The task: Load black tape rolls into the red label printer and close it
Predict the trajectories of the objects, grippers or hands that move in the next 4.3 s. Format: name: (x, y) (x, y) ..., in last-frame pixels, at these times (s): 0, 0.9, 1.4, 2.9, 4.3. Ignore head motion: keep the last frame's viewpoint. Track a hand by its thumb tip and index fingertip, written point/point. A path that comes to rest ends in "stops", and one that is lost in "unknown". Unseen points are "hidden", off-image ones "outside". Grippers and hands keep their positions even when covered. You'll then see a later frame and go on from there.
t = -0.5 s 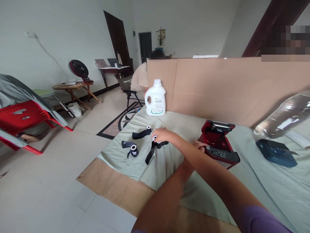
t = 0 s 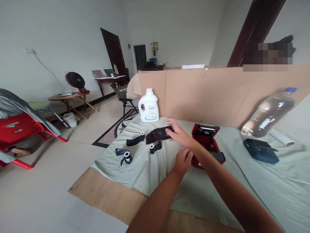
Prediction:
black tape roll: (168, 132) (202, 146) (201, 145) hidden hidden
right hand: (165, 130)/(165, 122) (204, 145)/(197, 141) (205, 145)/(197, 142) (218, 148)/(215, 136) (219, 150)/(215, 139)

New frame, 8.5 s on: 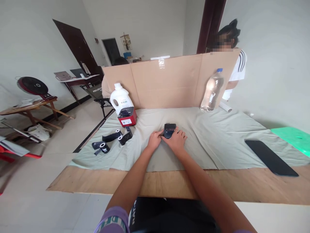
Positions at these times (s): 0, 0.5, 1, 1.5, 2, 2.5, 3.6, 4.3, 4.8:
right hand: (164, 136)/(178, 128) (166, 132)/(177, 125) (176, 131)/(174, 126) stops

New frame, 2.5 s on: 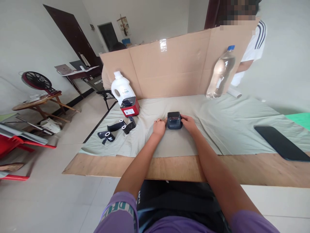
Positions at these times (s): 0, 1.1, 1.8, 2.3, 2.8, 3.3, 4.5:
left hand: (164, 124)/(167, 118) (164, 125)/(168, 116) (165, 124)/(169, 118) (165, 124)/(169, 120) (165, 123)/(166, 115) (166, 121)/(165, 113) (172, 118)/(176, 115)
right hand: (182, 120)/(177, 114) (182, 120)/(177, 115) (180, 120)/(183, 111) (181, 120)/(182, 112) stops

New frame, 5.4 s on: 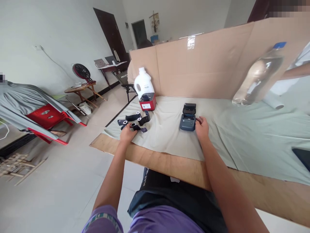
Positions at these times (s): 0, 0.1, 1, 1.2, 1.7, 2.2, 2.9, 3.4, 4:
black tape roll: (141, 121) (141, 121) (153, 109) (171, 111) (190, 116) (189, 118) (188, 121) hidden hidden
left hand: (136, 130)/(133, 124) (134, 126)/(131, 120) (155, 109)/(155, 103) (169, 108)/(175, 108) (188, 114)/(193, 113) (188, 117)/(190, 116) (186, 129)/(183, 122) (185, 134)/(189, 128) (183, 135)/(189, 130)
right hand: (196, 122)/(198, 117) (196, 122)/(198, 117) (196, 122)/(198, 117) (196, 122)/(197, 117) (196, 122)/(197, 117) (196, 122)/(197, 117) (197, 122)/(197, 117) (194, 107)/(195, 105) (191, 117)/(193, 117)

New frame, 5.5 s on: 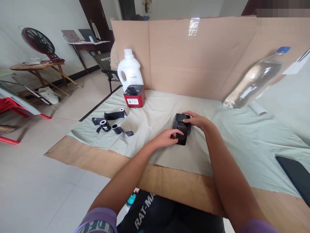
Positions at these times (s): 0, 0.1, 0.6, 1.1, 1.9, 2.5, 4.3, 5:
red label printer: (135, 96) (135, 96) (135, 96) (135, 96) (135, 96) (135, 96) (137, 94) (178, 102)
dark blue label printer: (182, 127) (182, 127) (182, 127) (183, 128) (186, 126) (243, 119) stops
left hand: (177, 141)/(184, 136) (178, 141)/(184, 136) (179, 141)/(184, 138) (179, 141)/(183, 137) (182, 135)/(183, 118) (237, 129)/(244, 113) (131, 94)/(129, 93) (169, 104)/(166, 96)
right hand: (183, 122)/(181, 115) (182, 122)/(181, 115) (179, 120)/(181, 114) (188, 115)/(188, 110) (197, 121)/(193, 118) (267, 114)/(251, 112) (135, 102)/(143, 92) (174, 112)/(189, 98)

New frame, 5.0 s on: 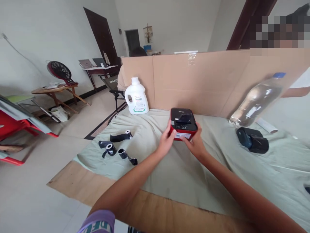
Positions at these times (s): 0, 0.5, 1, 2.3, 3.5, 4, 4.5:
red label printer: (183, 125) (188, 138) (188, 138) (189, 136) stops
black tape roll: hidden hidden hidden hidden hidden (184, 127) (136, 122)
left hand: (174, 128)/(170, 120) (183, 145)/(176, 132) (179, 146)/(177, 135) (182, 146)/(178, 139) (181, 147)/(179, 137) (181, 148)/(179, 136) (181, 148)/(180, 134)
right hand: (180, 136)/(194, 121) (188, 150)/(201, 137) (188, 151)/(201, 137) (189, 151)/(201, 137) (189, 131)/(185, 132) (165, 124)/(167, 119) (135, 123)/(135, 120)

